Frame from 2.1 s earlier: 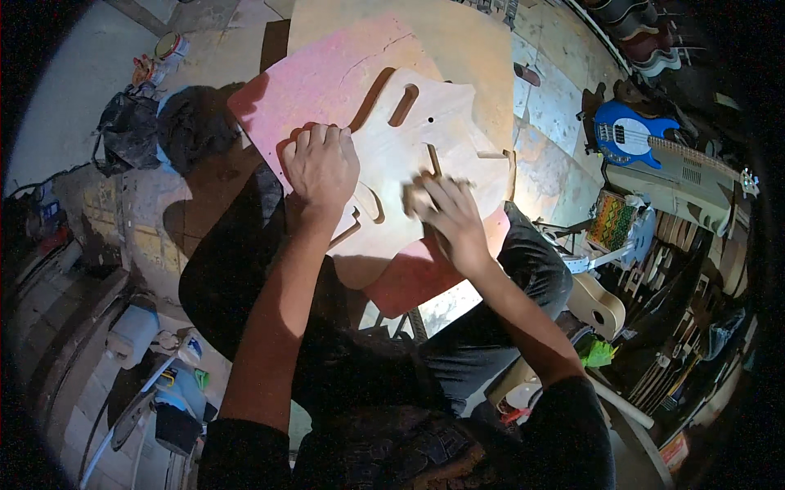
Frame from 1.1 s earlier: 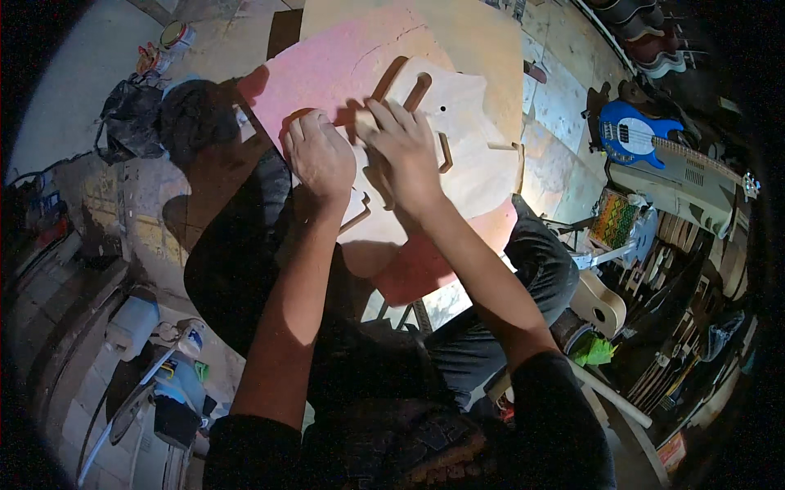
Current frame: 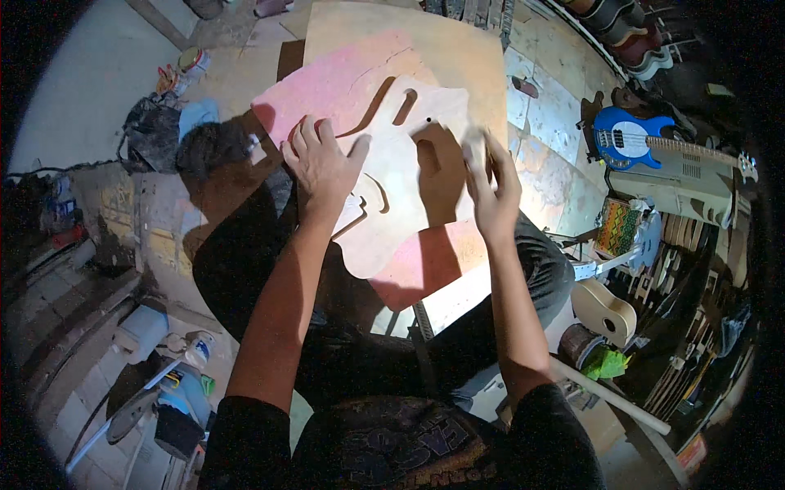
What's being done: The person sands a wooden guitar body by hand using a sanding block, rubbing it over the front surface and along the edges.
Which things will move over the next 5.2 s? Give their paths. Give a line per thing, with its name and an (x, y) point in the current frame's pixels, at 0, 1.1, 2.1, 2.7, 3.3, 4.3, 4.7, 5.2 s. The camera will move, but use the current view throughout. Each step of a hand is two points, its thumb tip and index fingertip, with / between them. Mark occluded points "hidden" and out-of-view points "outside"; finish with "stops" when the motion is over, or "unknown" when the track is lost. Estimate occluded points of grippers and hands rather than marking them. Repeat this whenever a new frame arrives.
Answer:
unfinished wooden guitar body: (402, 171) (427, 172) (420, 171) (420, 171) (410, 167) (403, 161) (437, 163) (470, 157)
small sanding block: (476, 149) (477, 219) (477, 217) (483, 214) (438, 193) (484, 197) stops
left hand: (361, 140)/(327, 121) (390, 179)/(356, 134) (402, 201)/(378, 165) (444, 245)/(428, 192) (349, 159)/(322, 130) (310, 172)/(306, 142) (339, 157)/(331, 127) (389, 127)/(372, 104)
right hand: (471, 161)/(482, 137) (474, 224)/(485, 207) (474, 223)/(486, 205) (479, 219)/(492, 208) (437, 200)/(445, 195) (499, 184)/(494, 182) (500, 186)/(495, 182) (500, 185)/(485, 177)

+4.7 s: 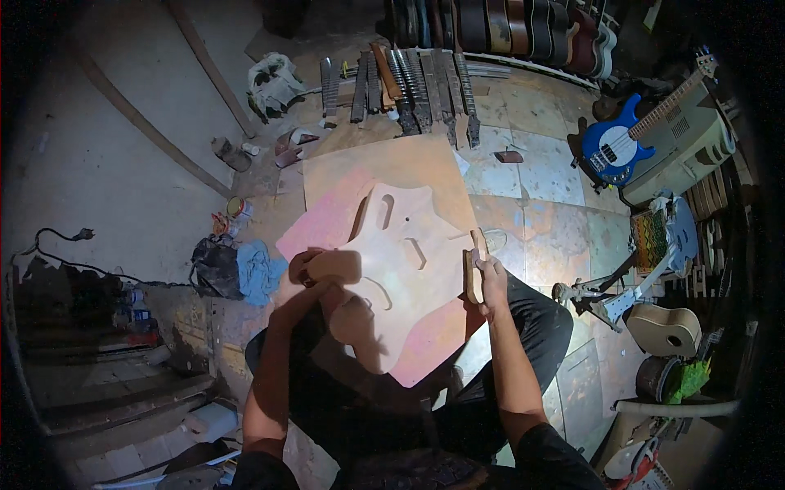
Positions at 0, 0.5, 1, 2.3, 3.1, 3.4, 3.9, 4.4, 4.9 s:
unfinished wooden guitar body: (386, 263) (392, 252) (384, 259) (392, 278) (390, 270) stops
small sanding block: (473, 276) (472, 275) (473, 270) (430, 238) (377, 281) (403, 252) (370, 286) (420, 233) (392, 310)
left hand: (328, 277)/(320, 258) (343, 250)/(331, 237) (371, 308)/(376, 300) (381, 330)/(353, 265) (367, 329)/(342, 267) (370, 329)/(345, 265) (368, 329)/(344, 266) (367, 329)/(351, 263) (367, 329)/(351, 265)
right hand: (478, 259)/(477, 258) (480, 258)/(467, 257) (486, 254)/(471, 251) (408, 260)/(407, 248) (381, 285)/(380, 277) (390, 273)/(393, 266) (378, 291)/(377, 278) (399, 257)/(403, 241) (396, 312)/(391, 296)

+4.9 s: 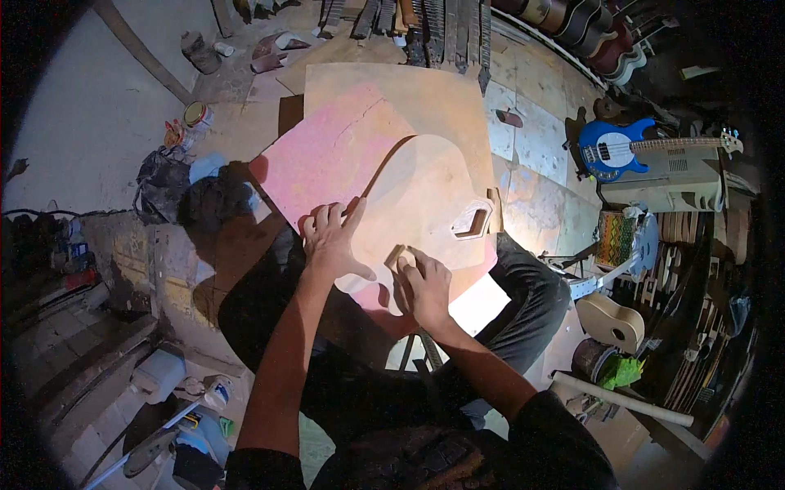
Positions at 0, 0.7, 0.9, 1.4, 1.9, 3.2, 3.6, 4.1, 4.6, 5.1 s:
unfinished wooden guitar body: (411, 218) (408, 218) (418, 220) (413, 219) (408, 217) (428, 211) (400, 207) (417, 208) (491, 186) (437, 146)
small sanding block: (401, 260) (413, 243) (425, 189) (418, 207) (412, 257) (446, 305) (425, 310) (435, 292) (484, 269) (441, 251)
pink foam mat: (362, 187) (362, 187) (362, 187) (362, 187) (362, 187) (362, 187) (381, 200) (396, 218) (479, 180) (421, 129)
left hand: (365, 277)/(357, 200) (364, 280)/(357, 200) (367, 276)/(361, 197) (366, 278)/(357, 197) (364, 276)/(355, 197) (311, 224)/(299, 232) (279, 211)/(296, 210) (336, 210)/(335, 199) (482, 138)/(460, 104) (407, 55)/(387, 33)
right hand: (404, 263)/(403, 245) (412, 251)/(412, 232) (421, 210)/(425, 193) (416, 228)/(418, 209) (411, 261)/(417, 245) (416, 272)/(406, 268) (411, 282)/(400, 275) (441, 267)/(439, 251) (475, 246)/(467, 231) (400, 276)/(404, 266)

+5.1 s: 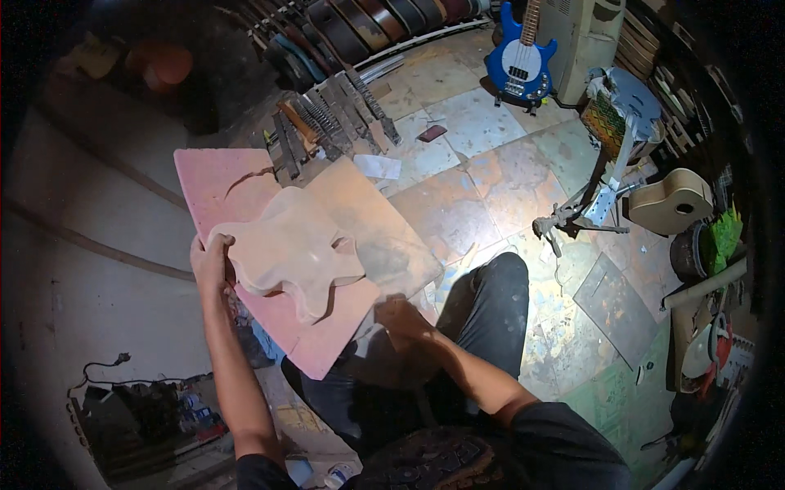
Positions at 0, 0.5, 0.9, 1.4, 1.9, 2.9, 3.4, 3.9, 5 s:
unfinished wooden guitar body: (290, 247) (275, 254) (290, 225) (330, 189) (412, 216) (398, 227) (388, 218) (410, 186) (386, 194)
small sanding block: (394, 292) (384, 296) (384, 296) (384, 296) (384, 296) (338, 303) (297, 320) (296, 300) hidden
pink foam mat: (267, 251) (255, 265) (276, 235) (285, 215) (319, 238) (335, 242) stops
left hand: (226, 236)/(219, 231) (225, 220)/(215, 221) (267, 199)/(274, 209) (257, 263)/(260, 247) (346, 271)/(341, 247) (348, 308)/(334, 298) (301, 325)/(300, 315) (295, 318)/(305, 312) (298, 318)/(302, 309)
right hand: (380, 326)/(384, 317) (317, 304)/(318, 259) (295, 300)/(286, 271) (317, 234)/(335, 205) (439, 229)/(457, 204) (475, 210)/(470, 183) (499, 171)/(486, 172) (539, 173)/(516, 167) (541, 179)/(519, 157)

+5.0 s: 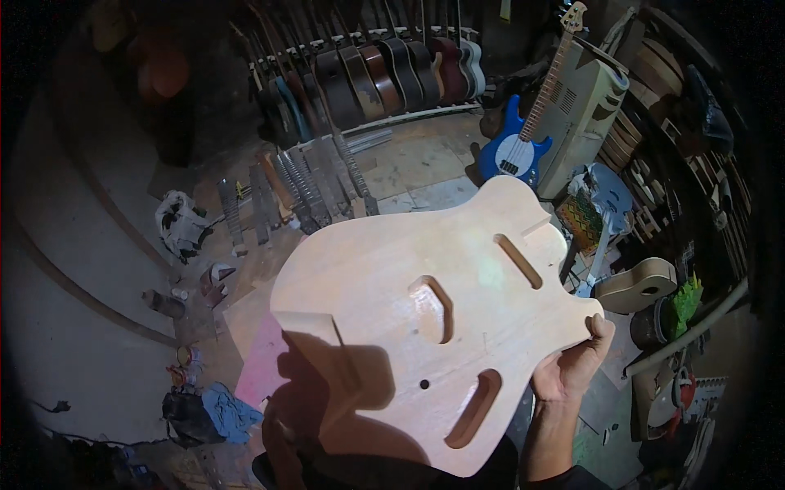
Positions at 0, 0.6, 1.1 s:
unfinished wooden guitar body: (429, 318) (407, 320) (422, 342)
left hand: (276, 420)/(277, 408) (297, 408)/(308, 396) (315, 446)/(331, 432)
right hand: (596, 319)/(575, 295) (574, 346)/(551, 310) (596, 348)/(572, 321)

